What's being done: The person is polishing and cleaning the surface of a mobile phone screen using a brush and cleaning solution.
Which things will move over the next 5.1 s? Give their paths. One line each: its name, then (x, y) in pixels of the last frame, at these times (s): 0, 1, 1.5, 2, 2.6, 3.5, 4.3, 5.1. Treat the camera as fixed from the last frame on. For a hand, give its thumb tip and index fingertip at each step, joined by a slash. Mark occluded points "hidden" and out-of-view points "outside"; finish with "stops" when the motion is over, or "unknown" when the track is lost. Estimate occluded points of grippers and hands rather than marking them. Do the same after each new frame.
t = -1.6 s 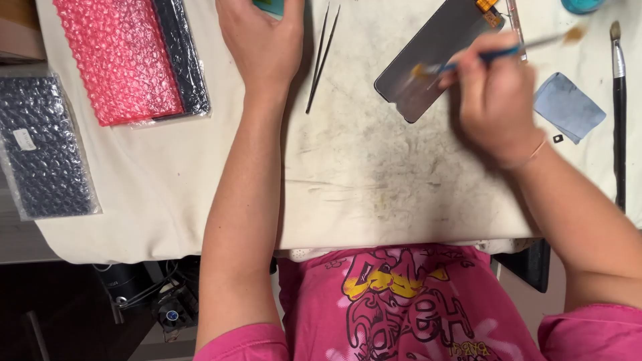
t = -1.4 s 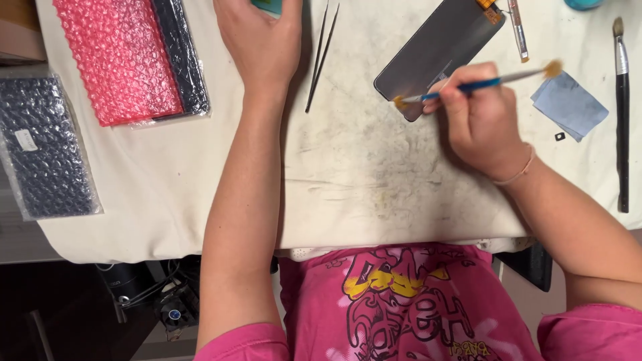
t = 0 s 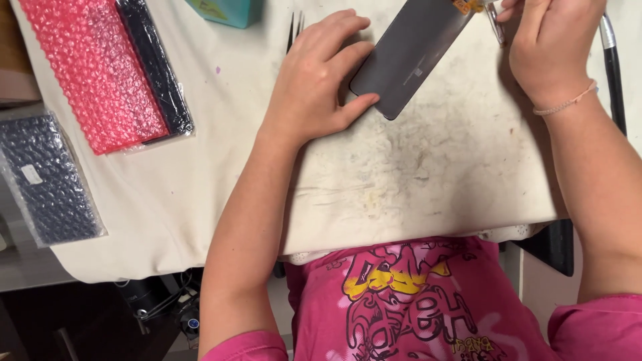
long black-handled brush: (613, 70) (613, 70) outside (625, 74) (559, 96) (511, 71) (471, 137) (517, 83)
left hand: (380, 93)/(369, 51) (370, 103)/(366, 58) (365, 74)/(358, 49) (355, 63)/(352, 41) (386, 84)/(411, 66) (388, 118)/(343, 40) (389, 115)/(335, 39) (388, 113)/(343, 39)

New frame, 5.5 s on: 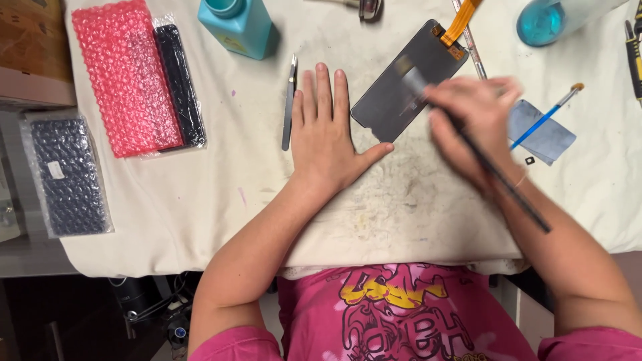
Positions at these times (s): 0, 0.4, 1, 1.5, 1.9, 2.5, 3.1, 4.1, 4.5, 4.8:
long black-handled brush: (473, 146) (457, 171) (507, 132) (465, 189) (480, 180) (510, 153) (495, 186) (532, 157) (466, 217) (467, 214)
right hand: (436, 111)/(421, 94) (408, 137)/(400, 123) (462, 97)/(455, 78) (417, 153)/(408, 139) (423, 149)/(412, 137) (463, 117)/(457, 104) (431, 156)/(418, 146) (489, 108)/(480, 97) (420, 173)/(410, 166) (419, 177)/(409, 161)

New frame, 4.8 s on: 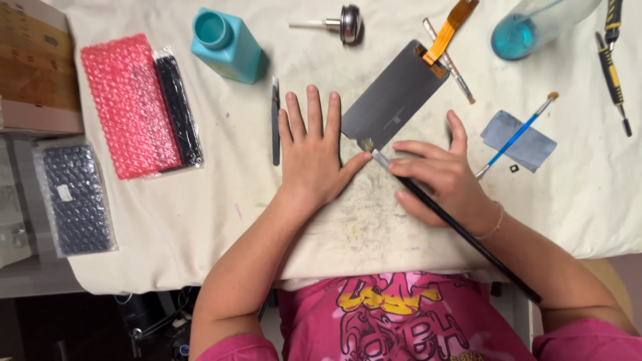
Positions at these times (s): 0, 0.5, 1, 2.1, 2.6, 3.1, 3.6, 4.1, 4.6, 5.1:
long black-handled brush: (450, 222) (474, 189) (490, 151) (429, 190) (448, 130) (443, 129) (426, 194) (435, 189) (460, 154) (439, 195)
left hand: (373, 153)/(334, 94) (361, 148)/(333, 97) stops
right hand: (403, 187)/(393, 172) (424, 164)/(401, 145) (460, 120)/(445, 99) (394, 161)/(376, 143) (431, 99)/(423, 74) (422, 99)/(415, 78) (372, 165)/(368, 151) (377, 160)/(369, 144) (418, 109)/(411, 98) (387, 158)/(378, 149)

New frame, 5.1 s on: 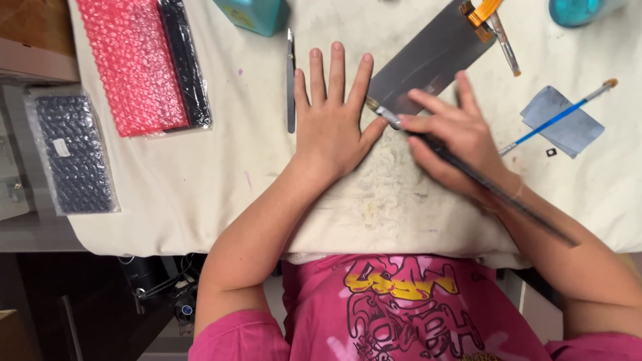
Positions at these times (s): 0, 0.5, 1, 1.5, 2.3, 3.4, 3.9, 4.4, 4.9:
long black-handled brush: (471, 173) (529, 127) (549, 133) (559, 140) (539, 161) (514, 109) (502, 108) (506, 108) (499, 99)
left hand: (390, 115)/(368, 54) (389, 115)/(368, 55) (388, 114)/(368, 54) (390, 116)/(368, 54) (396, 124)/(367, 53) (398, 120)/(387, 52) (398, 120)/(384, 53) (400, 123)/(354, 49) (400, 122)/(354, 50)
right hand: (416, 129)/(407, 118) (480, 83)/(470, 76) (491, 90)/(484, 82) (510, 86)/(503, 80) (480, 107)/(470, 106) (484, 77)/(475, 43) (475, 78)/(466, 42) (476, 73)/(468, 38) (475, 67)/(469, 32)

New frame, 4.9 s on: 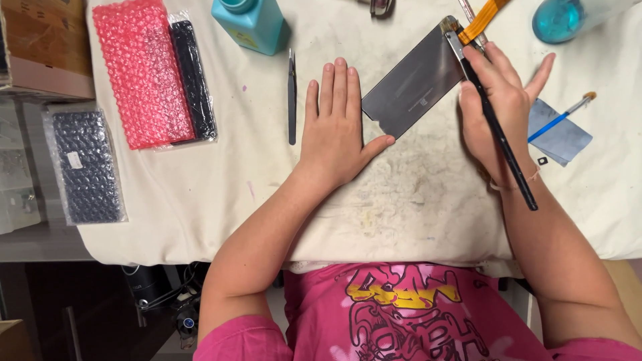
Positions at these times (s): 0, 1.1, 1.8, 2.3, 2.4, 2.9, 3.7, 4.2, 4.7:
long black-handled brush: (488, 114) (478, 177) (509, 144) (503, 190) (514, 183) (543, 155) (510, 195) (498, 198) (500, 164)
phone screen with orange flex cable: (417, 80) (425, 78) (430, 78) (429, 78) (429, 79) (429, 83) (437, 79) (427, 80) (424, 83)
left hand: (396, 137)/(352, 71) (395, 138)/(363, 71) (396, 137)/(371, 73) (396, 137)/(371, 71) (396, 137)/(371, 72) (396, 137)/(371, 73) (393, 134)/(396, 124) (359, 88)/(340, 95) (358, 106)/(344, 108)
right hand: (464, 86)/(458, 54) (433, 148)/(410, 124) (470, 121)/(456, 92) (448, 156)/(430, 135) (455, 143)/(439, 130) (493, 115)/(479, 99) (450, 150)/(435, 142) (442, 154)/(427, 147) (460, 125)/(449, 111)

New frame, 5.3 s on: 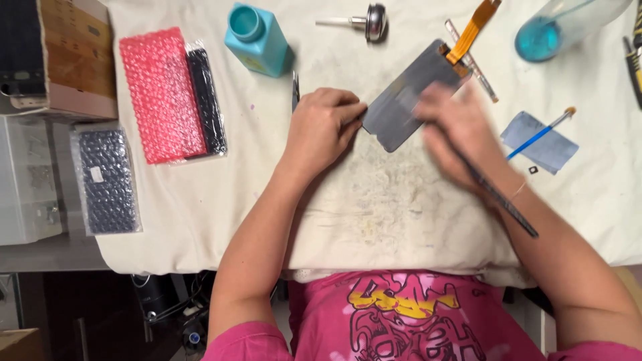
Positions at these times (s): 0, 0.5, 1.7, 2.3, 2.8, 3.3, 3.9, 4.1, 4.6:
blue double-ended brush: (528, 143) (528, 143) (528, 143) (528, 143) (528, 143) (528, 143) (540, 119) (425, 139) (422, 184)
long black-handled brush: (469, 165) (448, 184) (469, 185) (526, 146) (603, 212) outside stops
phone screen with orange flex cable: (413, 95) (413, 95) (414, 97) (417, 96) (425, 96) (414, 97) (422, 109) (423, 99) (417, 93)
left hand: (360, 120)/(365, 107) (355, 123)/(360, 116) (353, 104)/(353, 103) (365, 110)/(366, 89) (405, 153)/(403, 102) (390, 142)/(366, 100) (385, 130)/(397, 103) (384, 133)/(402, 111) (385, 137)/(397, 104)
right hand: (434, 126)/(420, 109) (406, 150)/(392, 135) (415, 159)/(398, 148) (485, 117)/(474, 95) (556, 164)/(553, 139) (597, 127)/(607, 140) (508, 128)/(555, 114) (398, 143)/(426, 132) (360, 150)/(359, 139)

